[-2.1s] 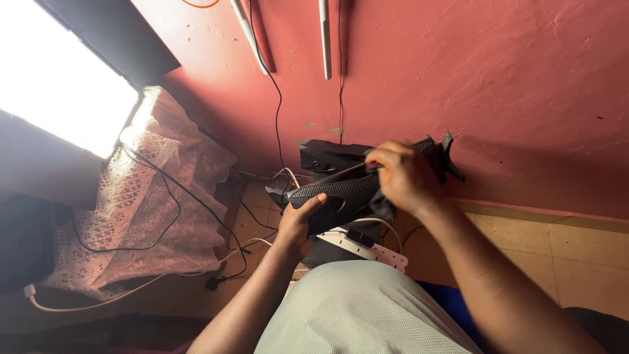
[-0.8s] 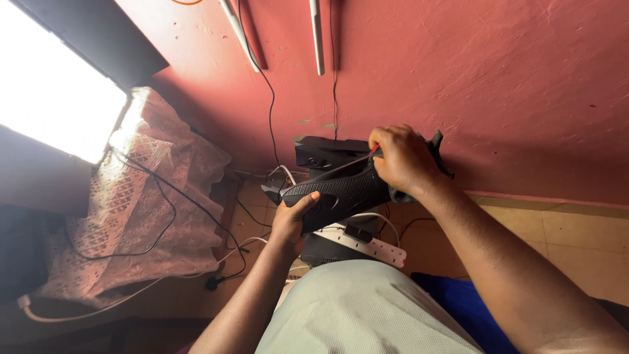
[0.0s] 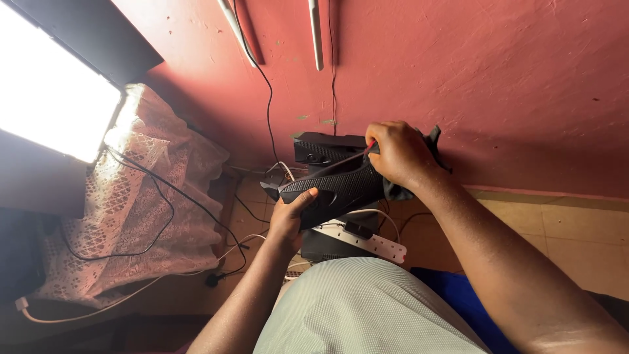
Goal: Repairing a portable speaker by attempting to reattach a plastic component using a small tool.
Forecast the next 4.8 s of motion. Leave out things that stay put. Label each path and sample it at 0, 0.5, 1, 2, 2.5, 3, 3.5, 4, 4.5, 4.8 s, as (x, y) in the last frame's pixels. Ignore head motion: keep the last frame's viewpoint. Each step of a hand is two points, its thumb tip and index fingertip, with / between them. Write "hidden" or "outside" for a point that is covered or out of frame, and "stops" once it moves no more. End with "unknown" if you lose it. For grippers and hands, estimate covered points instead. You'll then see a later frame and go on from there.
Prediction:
dark cloth with red stripes: (389, 183) (392, 182) (395, 182) (357, 202) (342, 187) (351, 192) (366, 186) (362, 188) (357, 192) (345, 194)
left hand: (314, 191)/(315, 186) (314, 191)/(315, 184) (314, 191)/(314, 185) (309, 191)/(310, 184) (304, 192)/(310, 179) (302, 187)/(300, 177) (301, 189)/(301, 179) (305, 192)/(305, 180) stops
right hand: (375, 151)/(375, 143) (376, 153)/(377, 144) (381, 151)/(382, 143) (339, 170)/(342, 160) (334, 151)/(333, 145) (334, 157)/(329, 151) (344, 154)/(340, 147) (353, 160)/(345, 153) (352, 162)/(342, 156) (328, 164)/(325, 157)

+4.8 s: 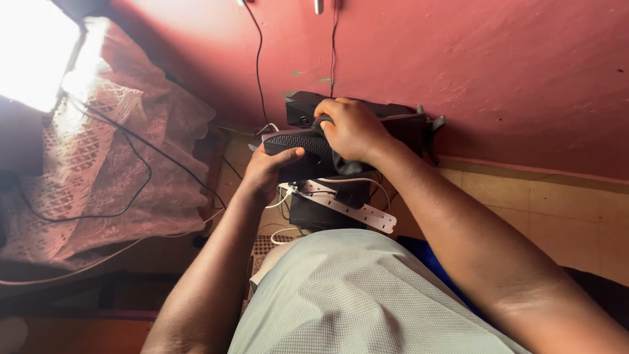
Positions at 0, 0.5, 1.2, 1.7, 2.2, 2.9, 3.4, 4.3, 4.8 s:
black textured speaker with stand: (342, 148) (344, 152) (342, 141) (341, 137) (342, 135) (336, 136) (335, 128) (341, 127) (344, 133)
dark cloth with red stripes: (340, 157) (336, 164) (304, 118) (292, 168) (307, 165) (322, 166) (332, 166) (337, 138) (340, 122)
left hand: (300, 152)/(299, 140) (302, 156)/(304, 143) (283, 143)/(295, 142) (269, 134)/(296, 147) (268, 133)/(294, 145) (274, 127)/(294, 138) (273, 119)/(291, 132) (278, 119)/(298, 132) (283, 121)/(300, 136)
right hand: (323, 124)/(320, 116) (325, 132)/(321, 123) (311, 138)/(302, 126) (306, 155)/(294, 154) (311, 158)/(300, 155) (342, 144)/(332, 139) (336, 134)/(328, 128) (348, 136)/(344, 131) (341, 143)/(338, 137)

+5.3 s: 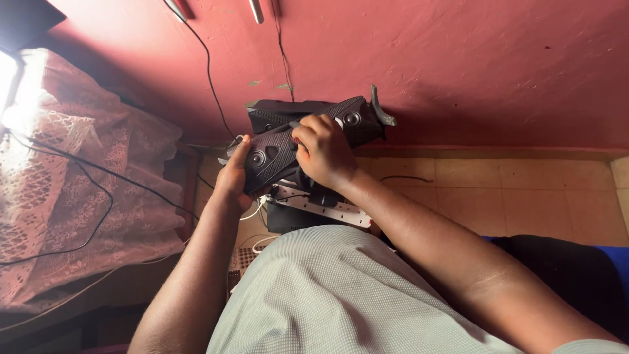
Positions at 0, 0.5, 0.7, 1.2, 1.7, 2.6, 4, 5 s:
black textured speaker with stand: (304, 141) (304, 142) (304, 143) (309, 152) (308, 151) (306, 150) (299, 152) (294, 149)
dark cloth with red stripes: (316, 189) (305, 179) hidden hidden hidden (292, 196) (330, 173) (355, 153)
left hand: (245, 138)/(259, 147) (248, 140)/(261, 147) (245, 141)/(257, 150) (251, 148)/(266, 156) (249, 147)/(267, 155) (242, 147)/(266, 158) (242, 148)/(262, 161) (235, 156)/(249, 160)
right hand: (302, 147)/(296, 142) (298, 144)/(290, 141) (288, 167)/(278, 163) (288, 161)/(280, 157) (283, 164)/(278, 161) (276, 167)/(273, 163) (331, 140)/(326, 131) (367, 119)/(369, 111)

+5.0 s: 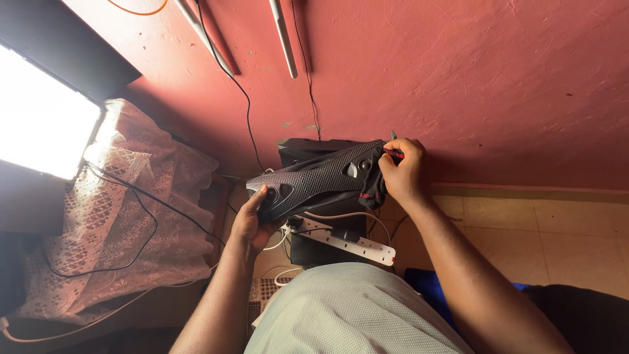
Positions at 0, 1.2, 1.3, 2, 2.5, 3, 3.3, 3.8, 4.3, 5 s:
black textured speaker with stand: (316, 181) (285, 193) (280, 194) (264, 199) (242, 214) (235, 214) (230, 219) (233, 213) (236, 224) (235, 230)
dark cloth with red stripes: (374, 187) (340, 221) (339, 225) (315, 245) (314, 198) (290, 199) (262, 216) (252, 220) (248, 246) (250, 256)
left hand: (262, 187)/(274, 190) (249, 188)/(261, 184) (256, 188)/(268, 183) (241, 191)/(251, 185) (219, 199)/(237, 195) (215, 206)/(237, 203) (205, 214)/(225, 204) (211, 211)/(232, 200) (210, 221)/(229, 208) (213, 224)/(238, 214)
right hand: (386, 155)/(388, 148) (351, 196)/(354, 187) (346, 202)/(349, 193) (331, 220)/(327, 211) (332, 171)/(330, 160) (289, 174)/(286, 170) (257, 224)/(244, 206) (254, 226)/(242, 209) (249, 242)/(235, 237) (260, 266)/(250, 253)

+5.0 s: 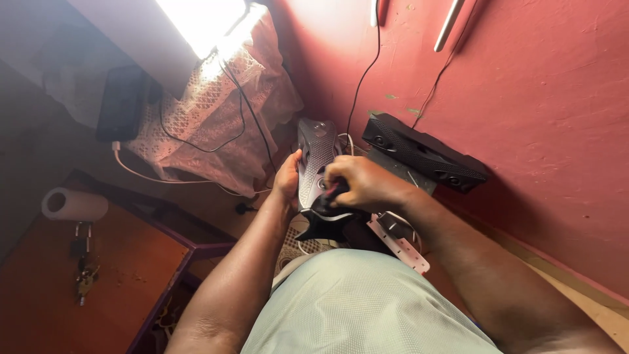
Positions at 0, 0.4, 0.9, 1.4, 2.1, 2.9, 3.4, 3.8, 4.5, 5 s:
dark cloth with red stripes: (332, 192) (336, 195) (368, 177) (332, 187) (336, 178) (340, 180) (335, 188) (339, 179) (331, 188) (338, 181)
right hand: (336, 206)/(334, 189) (335, 210)/(336, 192) (373, 189)/(367, 181) (332, 197)/(325, 194) (336, 188)/(332, 178) (341, 190)/(340, 180) (335, 195)/(336, 183) (336, 190)/(337, 177) (330, 191)/(332, 179) (332, 186)/(337, 174)

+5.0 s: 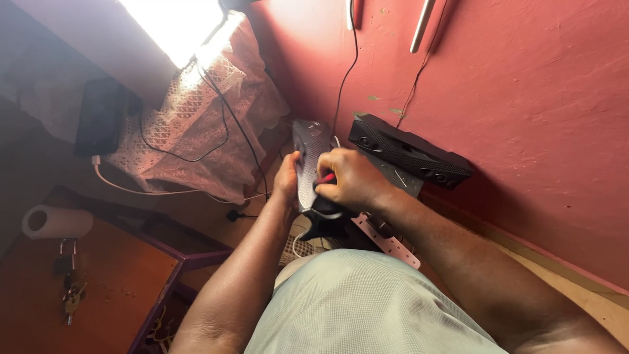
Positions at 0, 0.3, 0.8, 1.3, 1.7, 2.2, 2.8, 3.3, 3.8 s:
dark cloth with red stripes: (326, 181) (328, 178) (326, 176) (326, 182) (325, 184) (344, 162) (343, 179) stops
right hand: (321, 186)/(326, 174) (322, 189)/(329, 178) (322, 188)/(328, 177) (322, 192)/(327, 181) (320, 193)/(326, 181) (338, 172)/(345, 163) (329, 192)/(343, 186) (328, 192)/(338, 186) (330, 195)/(338, 186)

